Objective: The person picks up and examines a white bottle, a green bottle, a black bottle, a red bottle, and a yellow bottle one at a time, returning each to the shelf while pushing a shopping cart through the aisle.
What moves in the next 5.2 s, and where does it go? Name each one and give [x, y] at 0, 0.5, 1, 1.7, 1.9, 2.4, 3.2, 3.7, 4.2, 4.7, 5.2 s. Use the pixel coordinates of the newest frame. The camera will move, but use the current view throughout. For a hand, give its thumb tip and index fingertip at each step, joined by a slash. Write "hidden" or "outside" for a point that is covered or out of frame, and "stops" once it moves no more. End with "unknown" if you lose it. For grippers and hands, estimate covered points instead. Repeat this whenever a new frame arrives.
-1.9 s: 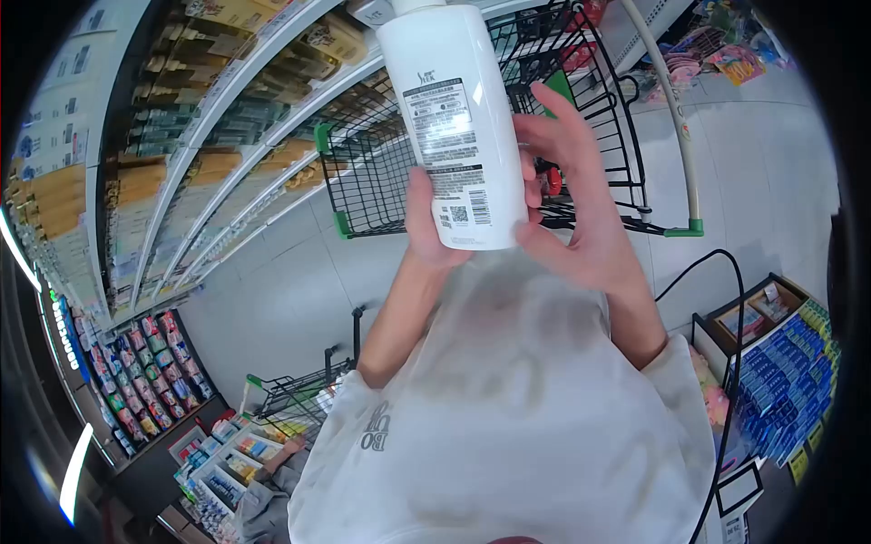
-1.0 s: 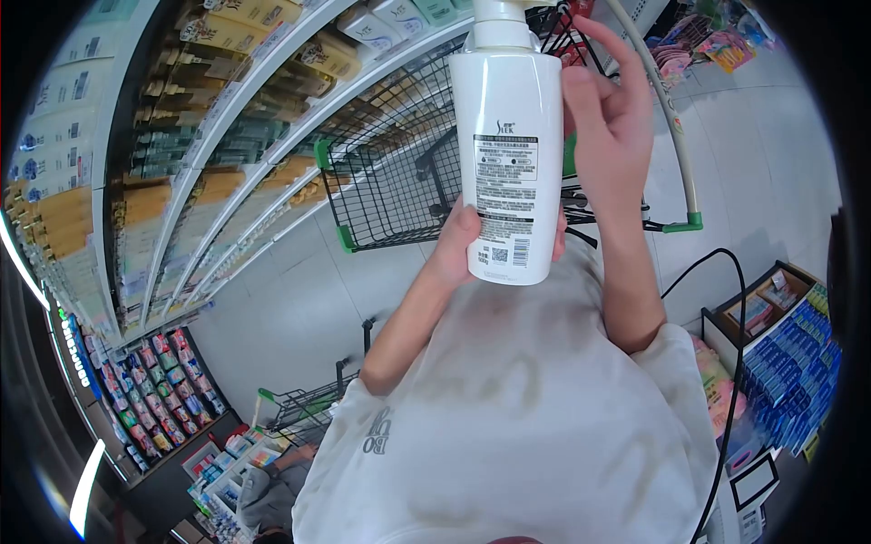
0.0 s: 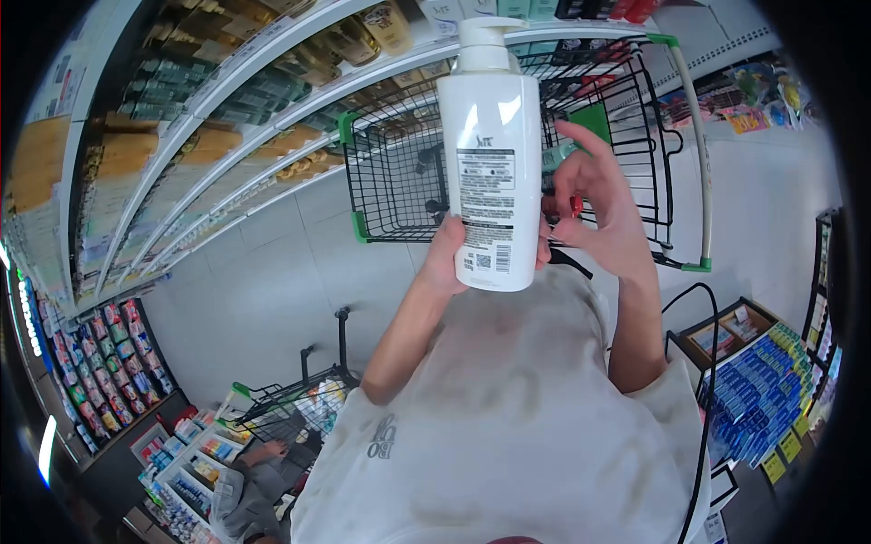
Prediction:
white pump bottle: [491, 170] [429, 168] [428, 158] [603, 117] [642, 108] [692, 100] [555, 5] outside outside outside outside
left hand: [437, 216]/[531, 197] [371, 236]/[454, 183] [372, 223]/[448, 176] [630, 169]/[594, 111] [671, 155]/[639, 113] [696, 157]/[677, 80] [531, 49]/[496, 29] outside [341, 121]/[342, 116] [347, 183]/[351, 182] [393, 199]/[392, 197]
right hand: [552, 222]/[564, 146] [516, 110]/[516, 142] [535, 93]/[527, 133] [696, 132]/[689, 149] [732, 155]/[719, 179] [722, 147]/[729, 101] [564, 12]/outside outside unknown

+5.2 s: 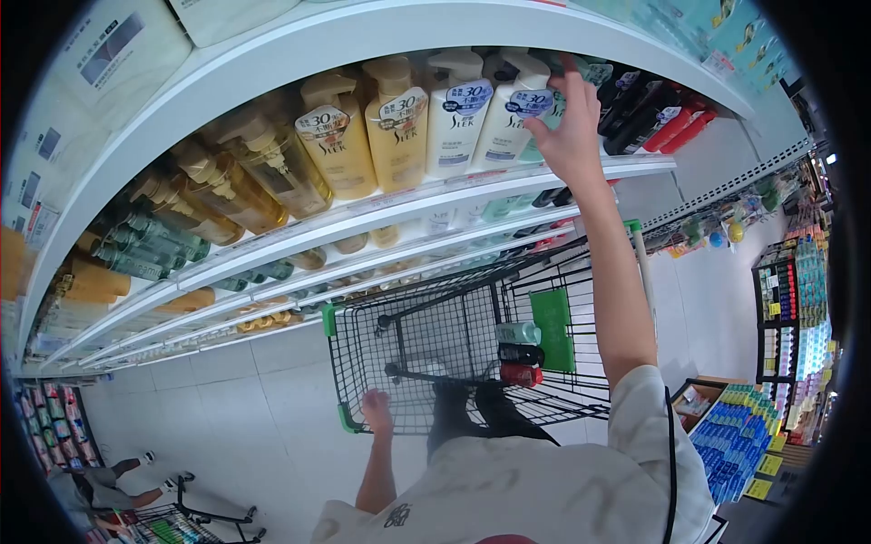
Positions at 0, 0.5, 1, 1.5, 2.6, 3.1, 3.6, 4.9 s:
black and green shopping cart: [470, 344] [470, 344] [471, 342] [492, 346] [541, 349] [535, 349] [515, 349] [487, 371]
left hand: [379, 394]/[377, 390] [411, 407]/[412, 405] [427, 412]/[429, 411] [444, 415]/[444, 415] [479, 420]/[476, 420] [473, 420]/[468, 421] [453, 420]/[448, 424] [438, 441]/[435, 444]
right hand: [531, 119]/[560, 56] [585, 173]/[588, 162] [640, 325]/[653, 319] [660, 319]/[657, 329] [685, 342]/[680, 352] [681, 340]/[677, 350] [668, 335]/[667, 346] [644, 350]/[651, 358]

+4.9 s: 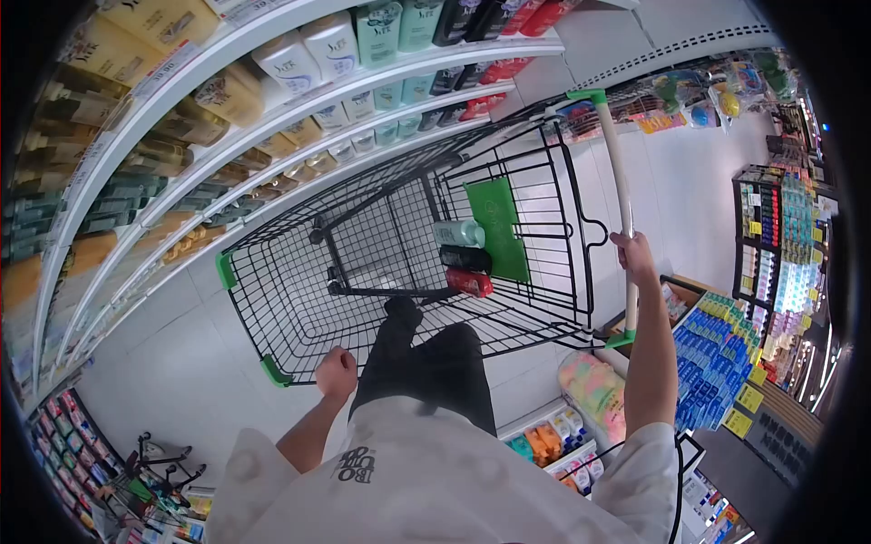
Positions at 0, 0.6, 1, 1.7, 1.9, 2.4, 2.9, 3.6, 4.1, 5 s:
mint green pump bottle: [459, 234] [459, 234] [459, 234] [459, 234] [441, 227] [429, 231] [410, 236] [474, 254] [583, 306] [553, 305]
black and green shopping cart: [408, 258] [424, 248] [428, 251] [437, 253] [441, 252] [439, 246] [424, 250] [419, 251] [520, 322] [520, 322]
left hand: [348, 354]/[346, 358] [346, 352]/[343, 356] [369, 308]/[367, 310] [488, 241]/[472, 226] [485, 238]/[473, 223] [452, 243]/[442, 227] [431, 263]/[431, 245] [572, 377]/[587, 357] [695, 462]/[720, 449] [665, 437]/[656, 378]
right hand: [614, 235]/[624, 248] [612, 230]/[618, 242] [610, 230]/[616, 243] [615, 235]/[620, 248] [617, 236]/[620, 246] [620, 235]/[626, 237] [618, 230]/[622, 236] [628, 208]/[635, 206] [676, 389]/[649, 344] [673, 421]/[606, 413]

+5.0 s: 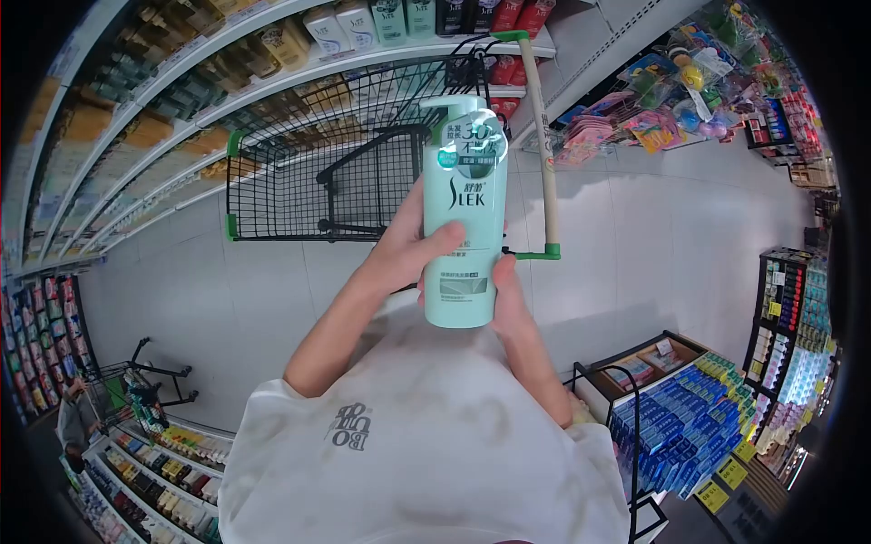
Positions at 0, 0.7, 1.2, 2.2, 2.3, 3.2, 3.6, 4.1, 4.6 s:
mint green pump bottle: [463, 218] [457, 216] [486, 204] [475, 206] [469, 210] [461, 189] [402, 201] [438, 223] [442, 216]
left hand: [464, 225]/[462, 168] [400, 177]/[462, 177] [475, 255]/[452, 175] [338, 204]/[354, 239] [344, 197]/[357, 232] [405, 204]/[390, 162] [406, 213]/[434, 186] [372, 208]/[481, 199] [381, 195]/[459, 195]
right hand: [514, 256]/[436, 245] [524, 241]/[434, 241] [520, 247]/[461, 225] [494, 279]/[444, 236] [489, 280]/[445, 234] [460, 263]/[454, 202] [439, 285]/[457, 205] [587, 247]/[559, 259] [430, 279]/[443, 185]

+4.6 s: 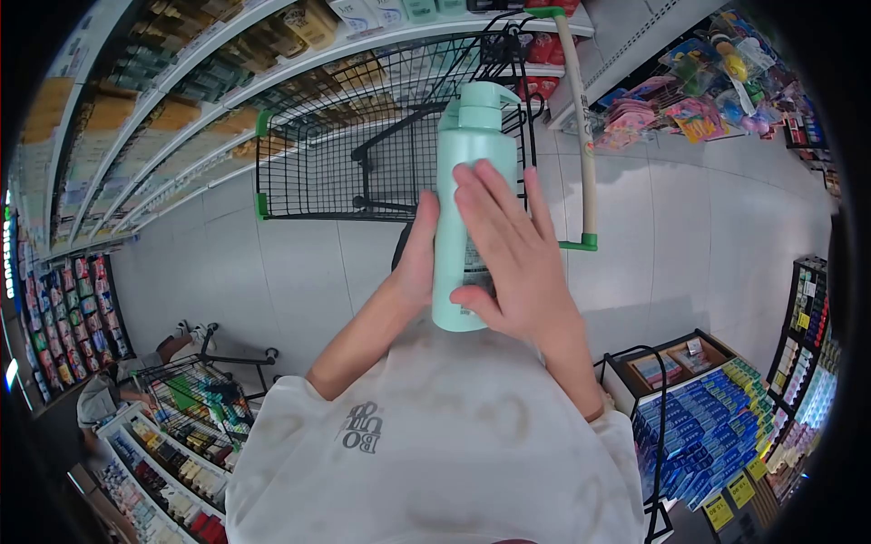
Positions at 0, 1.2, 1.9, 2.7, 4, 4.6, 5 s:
mint green pump bottle: [471, 211] [446, 205] [433, 202] [431, 193] [427, 176] [362, 136] [339, 105]
left hand: [405, 186]/[492, 185] [373, 171]/[504, 167] [369, 171]/[488, 159] [368, 162]/[482, 143] [352, 149]/[468, 129] [298, 124]/[410, 103] [299, 101]/[366, 94]
right hand: [453, 284]/[470, 181] [554, 287]/[561, 281] [479, 324]/[469, 272] [474, 326]/[471, 278] [476, 324]/[496, 319] [397, 255]/[448, 254] [374, 157]/[366, 131]

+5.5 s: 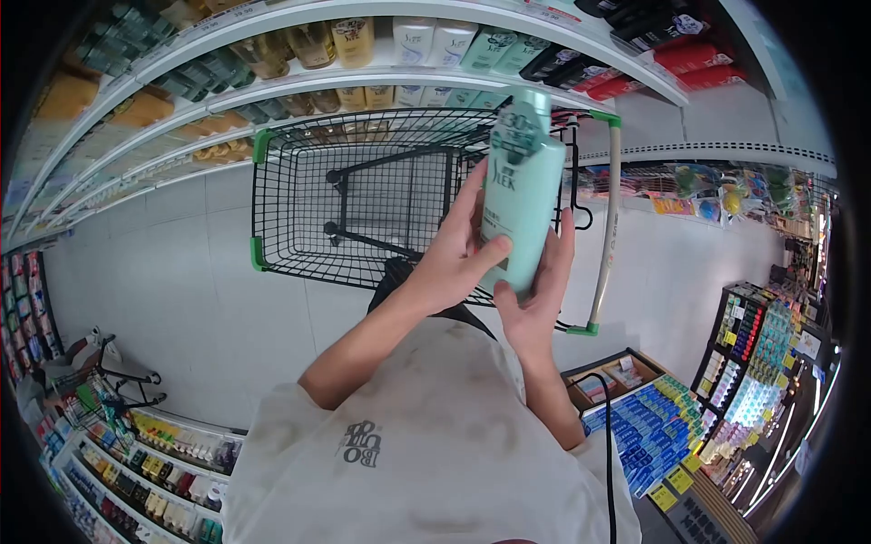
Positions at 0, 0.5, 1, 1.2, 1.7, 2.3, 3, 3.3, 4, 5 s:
mint green pump bottle: [519, 201] [587, 228] [642, 299] [646, 312] [644, 333] [653, 303] [678, 63] outside outside hidden
left hand: [517, 241]/[488, 164] [542, 272]/[559, 199] [648, 337]/[639, 284] [644, 328]/[637, 302] [650, 342]/[644, 325] [634, 336]/[638, 293] [412, 212]/[406, 206] [364, 246]/[362, 252] [372, 251]/[368, 261] [377, 252]/[373, 257]
right hand: [506, 287]/[567, 213] [575, 316]/[596, 217] [627, 364]/[658, 290] [640, 363]/[669, 312] [670, 355]/[663, 359] [635, 337]/[677, 303] [666, 55]/[705, 64] outside outside [495, 250]/[496, 246]

